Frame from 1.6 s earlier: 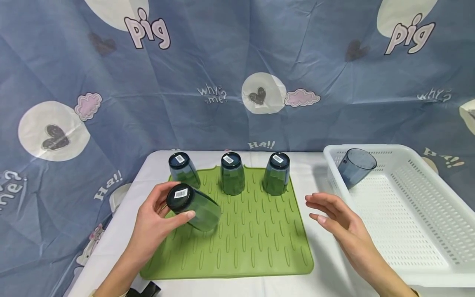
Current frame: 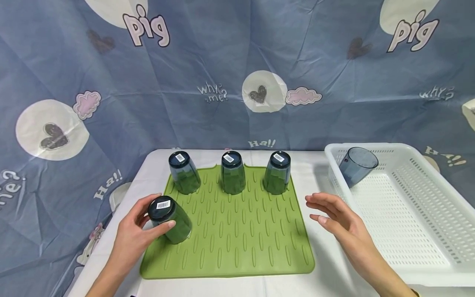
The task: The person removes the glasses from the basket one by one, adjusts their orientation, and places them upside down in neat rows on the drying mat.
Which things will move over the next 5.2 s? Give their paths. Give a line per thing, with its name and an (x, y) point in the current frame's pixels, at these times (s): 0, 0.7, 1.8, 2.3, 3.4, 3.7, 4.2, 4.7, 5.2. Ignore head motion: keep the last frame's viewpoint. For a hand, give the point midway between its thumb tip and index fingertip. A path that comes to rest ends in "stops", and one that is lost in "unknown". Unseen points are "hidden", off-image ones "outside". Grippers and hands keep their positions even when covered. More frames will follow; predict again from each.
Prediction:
left hand: (162, 207) (162, 207) (167, 193) (183, 193) (227, 205) (229, 208) (234, 216) (236, 222) (234, 224)

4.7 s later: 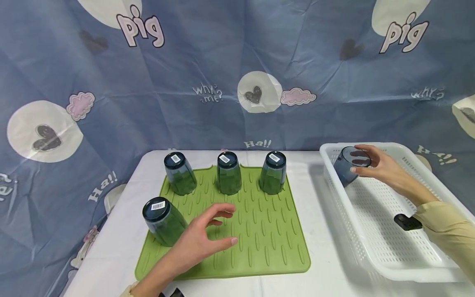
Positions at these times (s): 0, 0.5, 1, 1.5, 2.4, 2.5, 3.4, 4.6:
blue translucent glass: (351, 165) (352, 166) (358, 169) (371, 161) (369, 162) (365, 164) (319, 187) (277, 206)
left hand: (232, 222) (230, 224) (232, 223) (234, 221) (234, 216) (235, 216) (242, 212) (256, 211)
right hand: (347, 158) (349, 159) (356, 159) (374, 151) (391, 156) (389, 158) (343, 182) (300, 201)

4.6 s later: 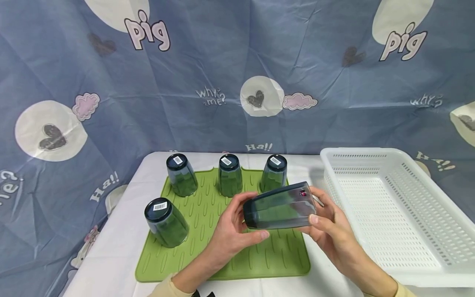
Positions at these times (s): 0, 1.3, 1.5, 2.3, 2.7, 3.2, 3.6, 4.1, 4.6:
blue translucent glass: (279, 207) (269, 213) (267, 216) (247, 211) (240, 208) (233, 212) (230, 211) stops
left hand: (257, 213) (246, 214) (244, 214) (226, 204) stops
right hand: (301, 203) (291, 208) (290, 208) (297, 208) (299, 209) (296, 216) (287, 225) stops

